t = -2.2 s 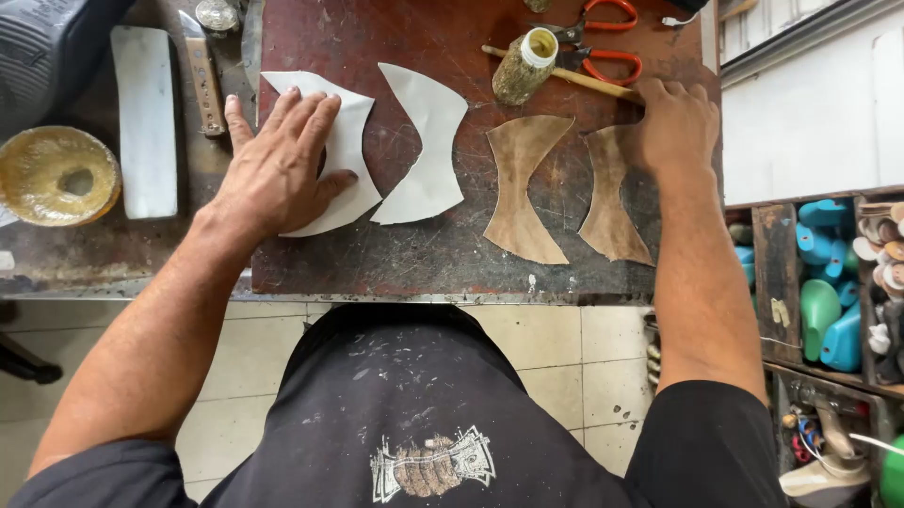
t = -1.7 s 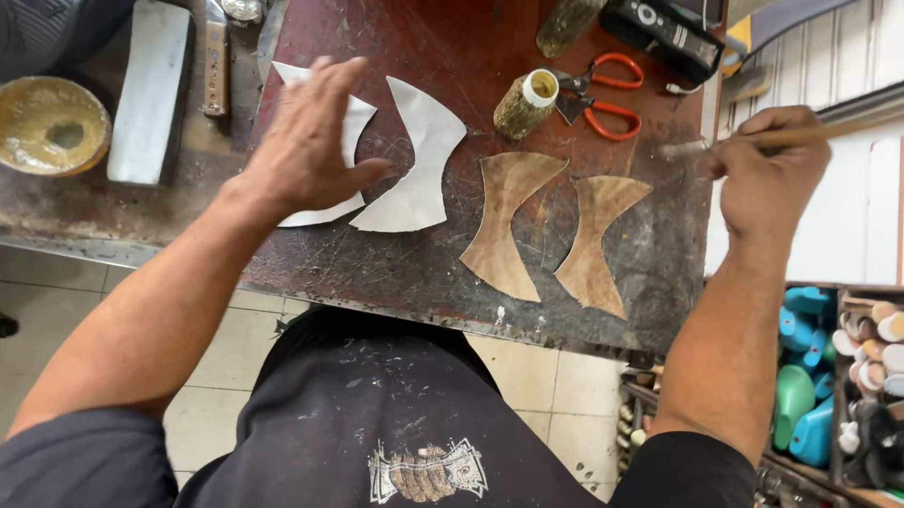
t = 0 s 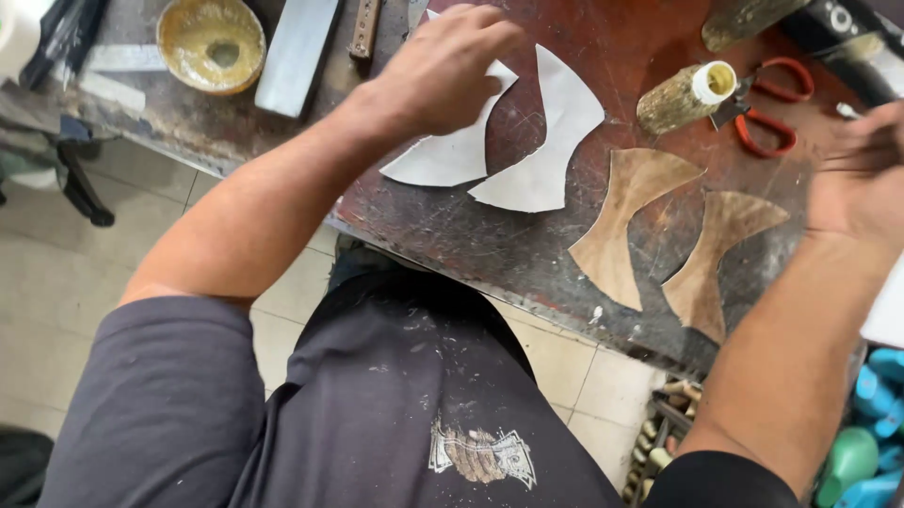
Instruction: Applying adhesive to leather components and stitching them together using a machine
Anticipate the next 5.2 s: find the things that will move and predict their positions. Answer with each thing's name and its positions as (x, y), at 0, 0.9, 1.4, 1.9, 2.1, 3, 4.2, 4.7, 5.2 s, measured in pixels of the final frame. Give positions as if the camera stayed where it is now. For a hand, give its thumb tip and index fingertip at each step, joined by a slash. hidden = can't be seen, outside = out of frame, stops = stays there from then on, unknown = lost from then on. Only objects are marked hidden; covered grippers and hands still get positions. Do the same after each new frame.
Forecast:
long wooden-handled glue brush: hidden (625, 97) (669, 16) (636, 15) (641, 45) (627, 75) (592, 152) (617, 124) (624, 50)
white hourglass-shaped leather piece: (469, 130) (461, 110) (461, 104) (457, 105) stops
left hand: (494, 89)/(523, 65) (431, 160)/(456, 76) (429, 163)/(459, 74) (426, 163)/(458, 74) (425, 162)/(457, 71) (421, 167)/(457, 74) (412, 182)/(455, 58) stops

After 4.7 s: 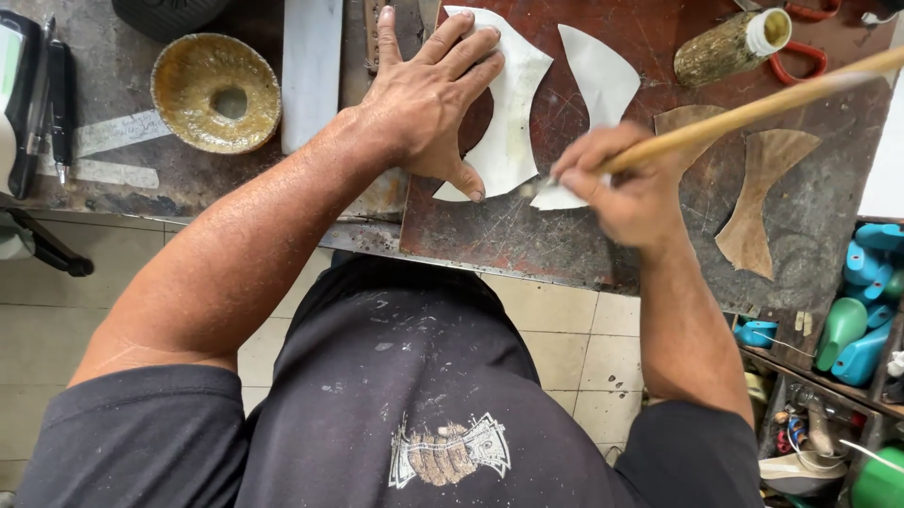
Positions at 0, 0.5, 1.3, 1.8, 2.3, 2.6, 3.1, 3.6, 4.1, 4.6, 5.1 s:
long wooden-handled glue brush: (727, 121) (725, 37) outside outside (839, 59) outside outside outside outside outside outside
left hand: (483, 203)/(500, 56) (483, 205)/(499, 53) (473, 206)/(507, 58) (484, 174)/(487, 37) (487, 162)/(476, 71) (483, 185)/(497, 147) (482, 189)/(494, 152) (478, 175)/(489, 97) (495, 189)/(467, 2) (496, 193)/(469, 5) (496, 194)/(481, 5)
right hand: (563, 173)/(575, 171) (546, 78)/(559, 77) (833, 18)/(833, 18) outside (805, 39)/(765, 29) (532, 45)/(546, 29) (496, 9)/outside outside outside (517, 26)/(530, 16) (532, 35)/(548, 25)

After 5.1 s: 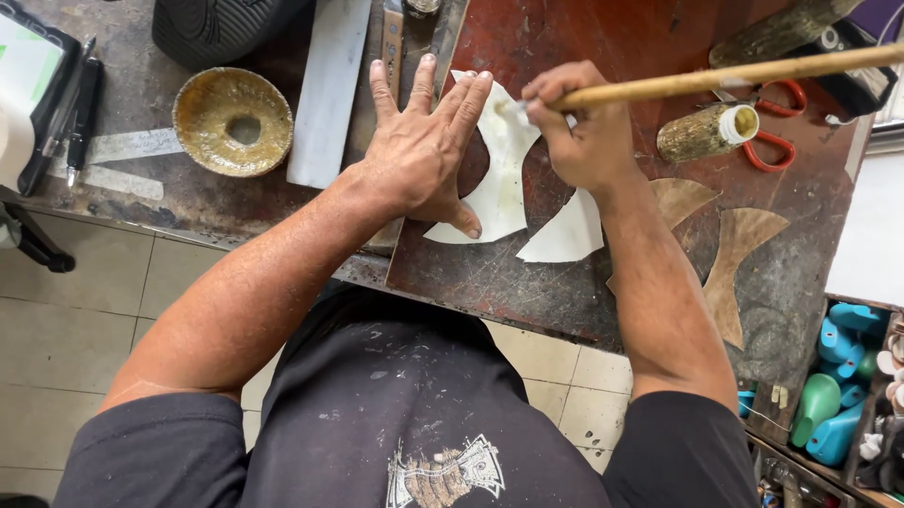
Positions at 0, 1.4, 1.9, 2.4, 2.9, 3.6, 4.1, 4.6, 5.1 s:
long wooden-handled glue brush: (713, 79) (692, 96) (681, 94) (723, 87) (666, 45) (630, 44) (658, 61) outside (860, 93)
left hand: (485, 240)/(487, 73) (485, 235)/(476, 72) (483, 238)/(478, 73) (483, 238)/(474, 73) (482, 240)/(472, 71) (474, 234)/(469, 194) (467, 235)/(462, 226) (464, 234)/(471, 169) (462, 223)/(473, 166)
right hand: (530, 104)/(544, 98) (501, 107)/(515, 106) (523, 145)/(531, 143) (544, 91)/(552, 91) (516, 92)/(527, 94) (483, 45)/(496, 46) (544, 89)/(556, 95) outside (757, 121)/(772, 109)

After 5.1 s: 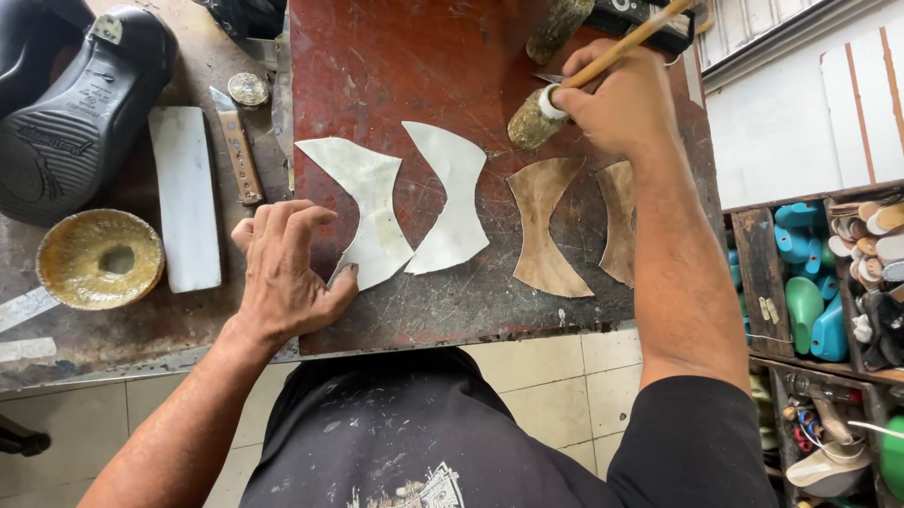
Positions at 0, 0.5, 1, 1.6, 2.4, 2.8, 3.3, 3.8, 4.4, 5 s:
long wooden-handled glue brush: (624, 45) (686, 90) (452, 142) (466, 160) (467, 221) (489, 175) (515, 342) (504, 299) (521, 239) (523, 342)
left hand: (343, 272)/(330, 220) (302, 246)/(305, 211) (292, 204)/(332, 166) (292, 198)/(335, 147) (311, 213)/(331, 140) (344, 276)/(338, 157) stops
right hand: (562, 94)/(568, 81) (662, 63)/(682, 76) (379, 177)/(389, 177) (386, 178)/(397, 181) (367, 237)/(376, 242) (394, 199)/(402, 202) (375, 283)/(382, 288) (380, 301)/(391, 301) (403, 206)/(412, 207) (392, 300)/(399, 307)

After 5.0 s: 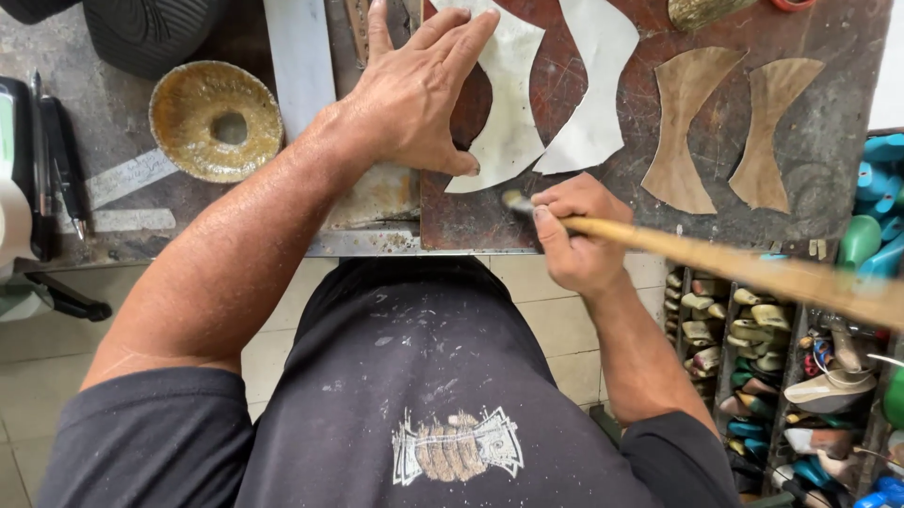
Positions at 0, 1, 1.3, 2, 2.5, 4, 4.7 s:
long wooden-handled glue brush: (713, 257) (749, 110) (739, 145) outside (640, 237) (818, 341) outside
white hourglass-shaped leather piece: (510, 96) (512, 95) (510, 94) (511, 91) (506, 101) hidden outside
left hand: (471, 173)/(487, 17) (473, 172)/(484, 11) (471, 175)/(485, 11) (473, 182)/(483, 15) (438, 155)/(483, 26) unknown
right hand: (546, 200)/(555, 209) (575, 114)/(597, 117) (550, 124)/(565, 130) (550, 14)/(566, 23) (468, 223)/(485, 230) (758, 311)/(728, 321) (873, 241)/(842, 231)

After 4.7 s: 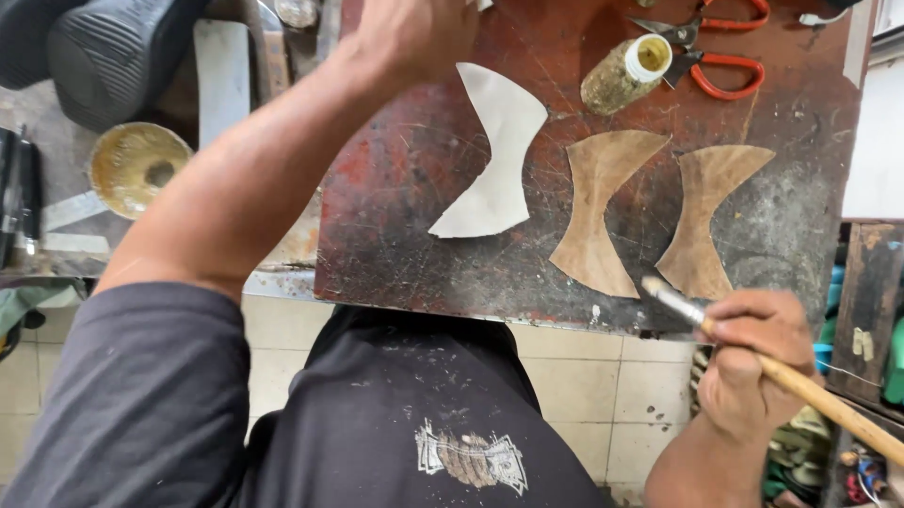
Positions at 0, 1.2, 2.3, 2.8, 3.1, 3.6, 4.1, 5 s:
long wooden-handled glue brush: (798, 384) outside outside (717, 92) (678, 43) (683, 38) (704, 111) (677, 79)
left hand: (463, 41)/(457, 49) (490, 220)/(472, 121) (576, 69)/outside (495, 244)/(472, 108) (498, 246)/(450, 100) (496, 249)/(446, 98) (495, 249)/(451, 99) (496, 247)/(441, 98)
right hand: (737, 346)/(719, 330) (705, 15)/(724, 2) outside (536, 153)/(553, 143) (511, 114)/(530, 102) (517, 114)/(528, 103) (536, 170)/(551, 166) (511, 164)/(522, 154)

